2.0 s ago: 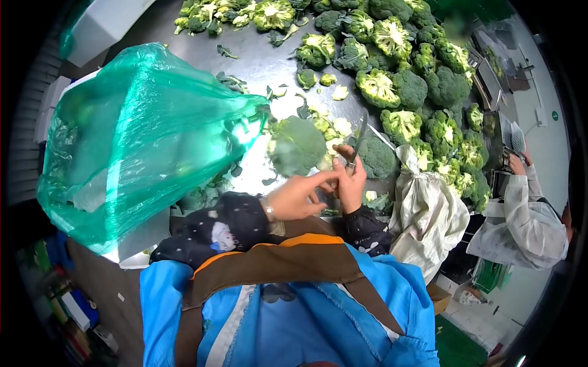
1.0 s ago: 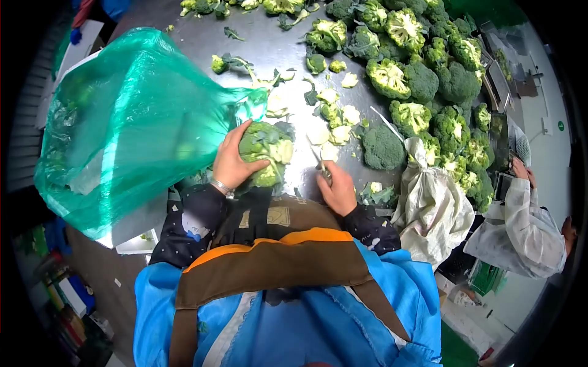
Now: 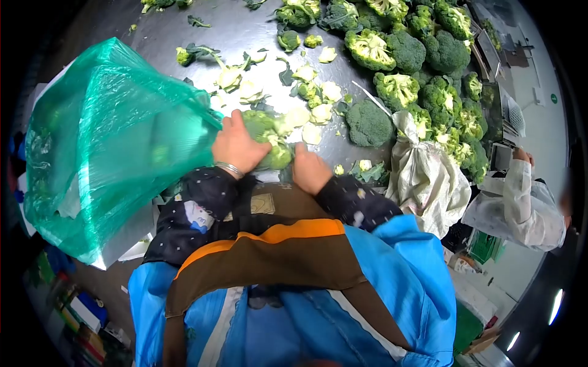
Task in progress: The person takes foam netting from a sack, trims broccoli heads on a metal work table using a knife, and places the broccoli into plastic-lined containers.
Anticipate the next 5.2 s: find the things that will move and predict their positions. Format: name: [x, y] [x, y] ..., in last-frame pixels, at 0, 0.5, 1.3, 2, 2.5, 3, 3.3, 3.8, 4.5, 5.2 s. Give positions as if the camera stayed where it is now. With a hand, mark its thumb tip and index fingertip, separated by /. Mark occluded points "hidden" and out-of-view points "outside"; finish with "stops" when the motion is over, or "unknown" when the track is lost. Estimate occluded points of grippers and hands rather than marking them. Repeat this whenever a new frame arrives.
curved trimming knife: [290, 150] [308, 124] [309, 160] [324, 102] [324, 107] [337, 104] [292, 120] [339, 167] [309, 175] [314, 178]
broccoli head: [265, 139] [235, 152] [246, 158] [232, 137] [217, 122] [290, 133] [263, 171] [238, 178] [262, 170] [264, 174]
left hand: [263, 142]/[236, 115] [220, 169]/[220, 115] [237, 159]/[232, 128] [223, 146]/[210, 108] [206, 131]/[192, 107] [229, 144]/[221, 104] [237, 180]/[247, 130] [225, 194]/[209, 157] [258, 184]/[235, 152] [258, 188]/[240, 155]
right hand: [298, 164]/[301, 155] [296, 156]/[297, 132] [328, 162]/[324, 159] [296, 134]/[302, 112] [293, 144]/[307, 123] [319, 140]/[306, 107] [282, 176]/[279, 129] [325, 170]/[329, 158] [329, 182]/[355, 170] [335, 183]/[358, 169]

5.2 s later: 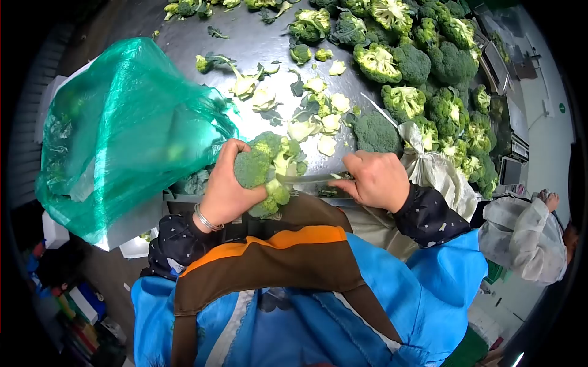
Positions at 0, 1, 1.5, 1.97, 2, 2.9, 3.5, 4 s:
curved trimming knife: [315, 179] [347, 145] [328, 166] [314, 181] [313, 176] [316, 124] [281, 181] [339, 145]
broccoli head: [268, 172] [254, 158] [248, 175] [265, 181] [262, 180] [253, 177] [256, 183] [270, 187]
left hand: [261, 185]/[247, 153] [220, 174]/[226, 143] [248, 189]/[232, 139] [261, 194]/[243, 151] [257, 192]/[238, 150] [247, 189]/[229, 145] [245, 191]/[240, 154] [259, 191]/[250, 161]
right hand: [335, 185]/[358, 172] [337, 164]/[331, 156] [321, 168]/[315, 155] [340, 184]/[339, 179] [344, 180]/[342, 176] [292, 181]/[302, 138] [273, 192]/[277, 179] [311, 182]/[309, 176]

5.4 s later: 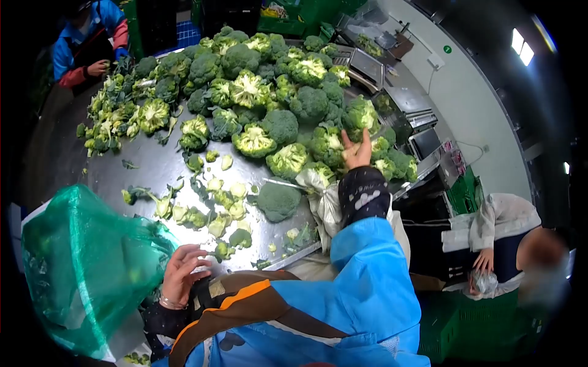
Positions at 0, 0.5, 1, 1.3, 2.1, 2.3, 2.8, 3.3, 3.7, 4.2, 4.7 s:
curved trimming knife: hidden [235, 184] [213, 218] [204, 231] [206, 233] [201, 238] [208, 230] [212, 258] [201, 256] [214, 239] [174, 242]
green plastic liner bag: [87, 261] [87, 261] [83, 269] [69, 266] [81, 270] stops
broccoli head: hidden hidden hidden hidden [43, 266] [46, 266] [135, 312] [182, 259] [183, 258] [180, 264] [260, 158]
left hand: [194, 259]/[197, 247] [130, 321]/[118, 293] [62, 312]/[57, 304] unknown
right hand: [361, 128]/[348, 128] [225, 199]/[225, 195] [207, 238]/[209, 233] [204, 251]/[205, 249] [204, 258]/[205, 255] [203, 261]/[201, 254] [213, 252]/[210, 243] [227, 264]/[221, 257] [223, 260]/[219, 252] [220, 253]/[215, 239] [280, 165]/[269, 172]

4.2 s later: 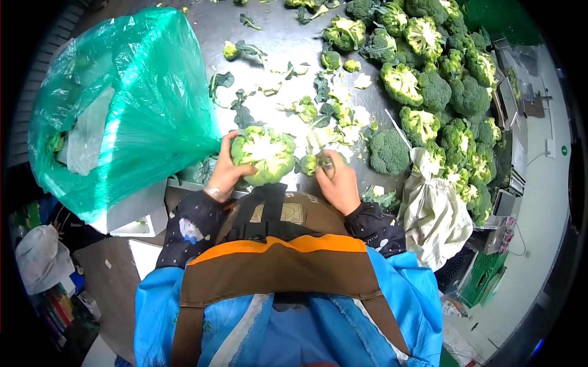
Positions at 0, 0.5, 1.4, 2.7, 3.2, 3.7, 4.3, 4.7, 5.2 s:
curved trimming knife: [320, 151] [280, 129] [161, 75] outside outside [331, 115] [275, 192] [361, 148] [358, 125]
green plastic liner bag: [119, 112] [119, 112] [99, 117] [108, 109] [124, 99] stops
broccoli head: [263, 155] [426, 111] hidden hidden hidden hidden hidden hidden hidden
broccoli head: hidden hidden [57, 135] [57, 135] [60, 127] [54, 120] [241, 192] [238, 206] [316, 148]
left hand: [256, 169]/[242, 131] [296, 184]/[283, 122] [65, 198]/[65, 186] [26, 142]/[27, 143] [54, 138]/[49, 125] [68, 158]/[60, 144] [231, 203]/[215, 167] [232, 222]/[210, 178] [281, 190]/[248, 113]
right hand: [316, 170]/[321, 152] [436, 133]/[421, 129] [168, 94]/[158, 79] outside [176, 17]/[180, 15] [314, 139]/[315, 131] [292, 188]/[286, 184] [352, 158]/[349, 153] [343, 145]/[326, 133]

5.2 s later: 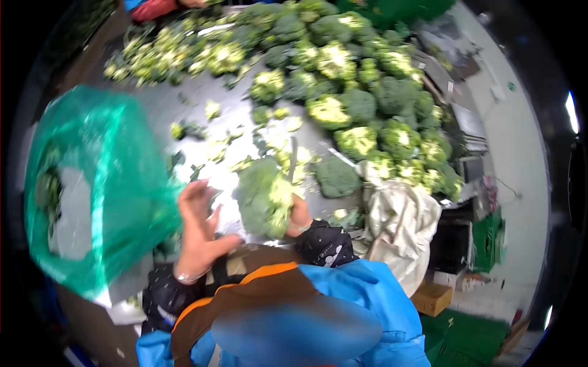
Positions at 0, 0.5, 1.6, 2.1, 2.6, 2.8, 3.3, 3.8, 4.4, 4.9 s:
curved trimming knife: [293, 165] [420, 129] hidden [183, 194] [201, 218] [226, 208] [265, 173] [410, 135] [353, 127] [301, 164]
broccoli head: [265, 196] [397, 94] hidden hidden hidden hidden hidden hidden hidden hidden
broccoli head: [48, 191] [48, 191] [47, 187] [80, 222] [180, 224] [196, 224] [189, 229] [381, 116] hidden hidden
left hand: [237, 236]/[197, 185] [199, 232]/[193, 217] [44, 194]/[30, 179] [57, 249]/[50, 214] [166, 247]/[136, 220] [182, 246]/[157, 221] [182, 255]/[148, 218] [184, 257]/[172, 215] [52, 234]/[53, 227] unknown
right hand: [286, 186]/[270, 181] [409, 114]/[401, 113] [234, 193]/[236, 195] [182, 197]/[171, 194] [217, 205]/[209, 203] [234, 197]/[228, 192] [259, 187]/[254, 178] [399, 130]/[384, 120] [336, 124]/[331, 129] [285, 173]/[281, 173]

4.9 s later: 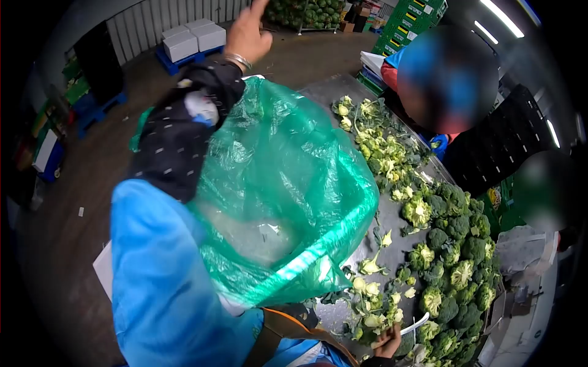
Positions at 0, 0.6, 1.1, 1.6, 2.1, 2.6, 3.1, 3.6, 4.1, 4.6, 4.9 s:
curved trimming knife: [409, 328] [389, 321] [380, 327] [372, 333] [375, 318] [374, 325] [347, 325] [346, 321] [347, 328] [349, 335] [354, 333]
green plastic liner bag: [276, 193] [271, 177] [266, 175] [265, 196] stops
broccoli head: hidden hidden hidden hidden [195, 201] [353, 309] [344, 311] [340, 312] [342, 311] [337, 307] [338, 304]
left hand: [267, 48]/[276, 20] [251, 48]/[258, 28] [239, 152]/[232, 144] [254, 116]/[251, 103] [171, 188]/[181, 157] [346, 322]/[343, 292] [341, 322]/[337, 293] [336, 321]/[337, 293] [334, 320]/[348, 298] [344, 295]/[342, 283] [349, 291]/[344, 281]
right hand: [397, 326]/[394, 323] [372, 323]/[369, 320] [355, 321]/[354, 319] [352, 333]/[352, 331] [357, 326]/[359, 322] [365, 334]/[368, 329] [349, 338]/[353, 334] [350, 330]/[352, 325] [349, 342]/[347, 341] [348, 344]/[346, 339] [360, 339]/[361, 334]

